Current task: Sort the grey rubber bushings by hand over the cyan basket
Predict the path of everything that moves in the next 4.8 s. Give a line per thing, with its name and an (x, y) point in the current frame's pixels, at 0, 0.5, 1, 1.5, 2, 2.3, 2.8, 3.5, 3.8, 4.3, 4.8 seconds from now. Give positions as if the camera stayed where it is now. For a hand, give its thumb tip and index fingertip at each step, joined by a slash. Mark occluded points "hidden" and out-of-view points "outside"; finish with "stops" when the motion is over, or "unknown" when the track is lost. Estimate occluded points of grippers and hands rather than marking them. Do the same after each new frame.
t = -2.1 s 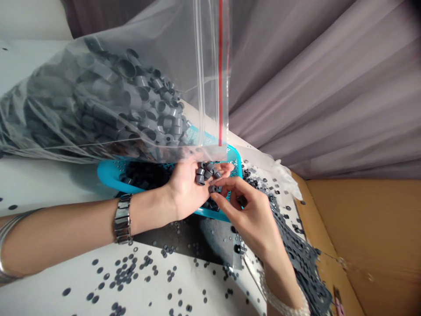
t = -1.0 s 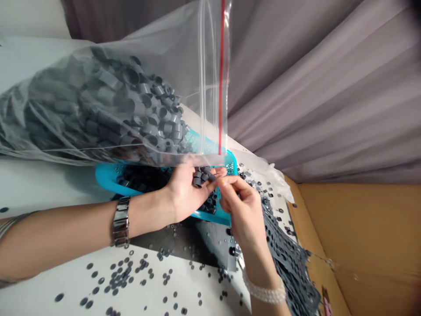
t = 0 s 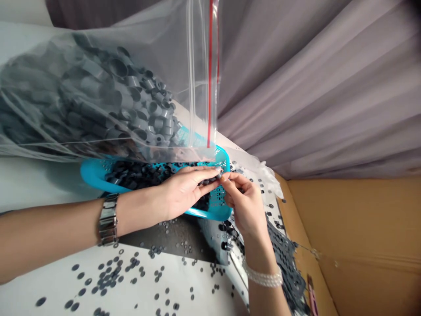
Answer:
handful of grey rubber bushings: (209, 180) (208, 181) (210, 179) (207, 178) (204, 177) (206, 179) (208, 180) (203, 176) stops
left hand: (218, 170)/(219, 169) (218, 170)/(219, 168) (219, 169)/(221, 168) (217, 167)/(219, 165) (214, 164)/(215, 163) (215, 168)/(216, 165) (218, 167)/(224, 167) (206, 161)/(217, 160) (201, 162)/(214, 158) stops
right hand: (225, 177)/(221, 180) (226, 176)/(224, 180) (243, 177)/(242, 182) (239, 180)/(238, 180) (242, 170)/(228, 172) (240, 172)/(229, 171) (221, 179)/(222, 166) (247, 174)/(240, 176) (235, 174)/(227, 175) (210, 182)/(209, 186) (230, 180)/(227, 179)

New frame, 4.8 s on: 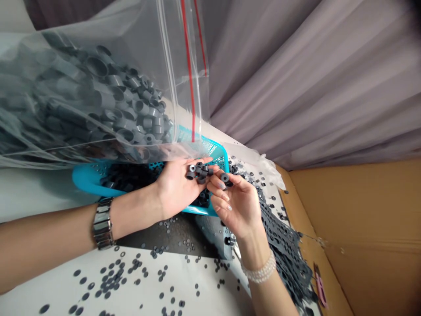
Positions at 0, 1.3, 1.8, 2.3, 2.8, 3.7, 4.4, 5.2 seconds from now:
left hand: (197, 157)/(211, 156) (198, 157)/(211, 156) (196, 156)/(209, 156) (198, 157)/(202, 156) (198, 154)/(206, 153) (197, 153)/(211, 154) stops
right hand: (228, 175)/(224, 174) (220, 174)/(223, 180) (238, 172)/(237, 176) (247, 131)/(247, 130) unknown

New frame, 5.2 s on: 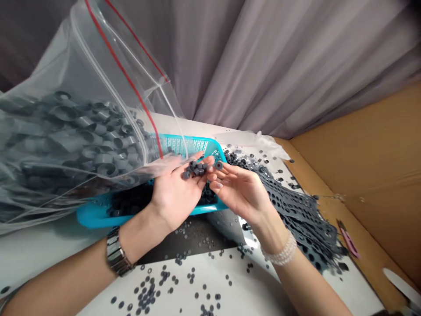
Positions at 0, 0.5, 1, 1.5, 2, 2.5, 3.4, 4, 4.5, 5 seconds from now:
left hand: (184, 156)/(201, 152) (185, 156)/(202, 152) (184, 156)/(201, 153) (187, 154)/(206, 152) (188, 154)/(208, 152) (188, 154)/(205, 151) (188, 157)/(206, 152) (197, 162)/(206, 154) (196, 161)/(208, 155) (191, 161)/(205, 155)
right hand: (224, 165)/(219, 162) (215, 174)/(219, 164) (237, 168)/(230, 160) (204, 183)/(200, 173) (206, 176)/(205, 176) (229, 163)/(235, 173) (212, 178)/(207, 170) (229, 159)/(239, 172) (230, 161)/(234, 169) (228, 167)/(220, 159)

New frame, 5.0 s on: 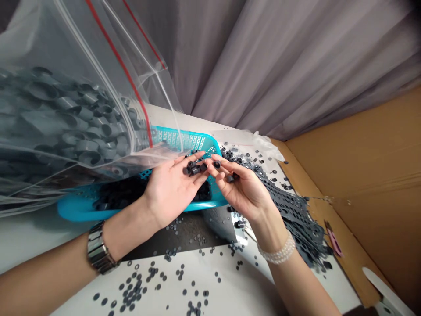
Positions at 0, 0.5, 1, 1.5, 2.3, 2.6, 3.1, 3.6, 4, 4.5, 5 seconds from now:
left hand: (186, 156)/(200, 150) (195, 158)/(202, 150) (205, 167)/(206, 155) (205, 169)/(208, 152) (203, 167)/(205, 148) (201, 163)/(204, 150) (198, 161)/(205, 154) (199, 162)/(206, 155) (205, 164)/(211, 158) (203, 163)/(210, 156) (196, 159)/(209, 157)
right hand: (223, 164)/(216, 155) (218, 163)/(217, 165) (218, 162)/(218, 167) (216, 169)/(211, 160) (220, 163)/(218, 163) (234, 155)/(241, 167) (232, 156)/(231, 169) (209, 174)/(206, 169) (219, 164)/(218, 165) (219, 166)/(215, 164) (239, 154)/(235, 166)

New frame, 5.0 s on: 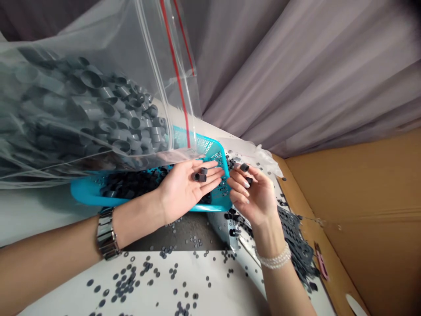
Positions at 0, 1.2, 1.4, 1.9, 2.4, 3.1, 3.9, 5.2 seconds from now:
handful of grey rubber bushings: (201, 175) (201, 173) (201, 173) (210, 175) (211, 175) (203, 171) (202, 176) (196, 181)
left hand: (206, 162)/(216, 162) (207, 166)/(215, 159) (208, 166)/(216, 159) (213, 172)/(219, 161) (218, 170)/(220, 158) (210, 167)/(214, 157) (204, 157)/(220, 162) (199, 155)/(216, 160)
right hand: (246, 164)/(241, 174) (222, 181)/(212, 176) (219, 179)/(213, 177) (215, 179)/(213, 180) (215, 179)/(213, 185) (243, 171)/(241, 174) (207, 186)/(206, 176) (201, 190)/(196, 181)

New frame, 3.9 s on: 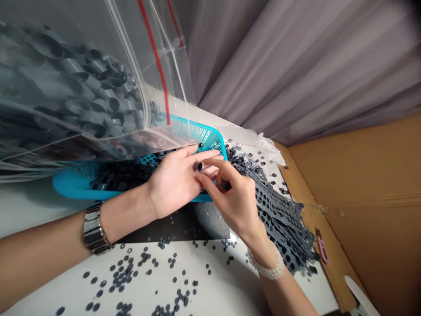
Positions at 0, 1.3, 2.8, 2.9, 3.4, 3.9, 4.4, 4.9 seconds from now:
handful of grey rubber bushings: (199, 166) (193, 171) (189, 171) (189, 173) (188, 178) (210, 164) hidden hidden
left hand: (200, 145)/(219, 150) (194, 143)/(214, 149) (190, 140)/(215, 143) (191, 140)/(215, 141) (189, 137)/(215, 136) (190, 140)/(213, 141) (189, 141)/(210, 143) (213, 174)/(228, 179)
right hand: (204, 175)/(203, 166) (197, 180)/(192, 171) (246, 163)/(236, 169) (238, 160)/(233, 175) (197, 183)/(190, 169) (216, 165)/(212, 169) outside/(172, 25) (220, 122)/(212, 122)

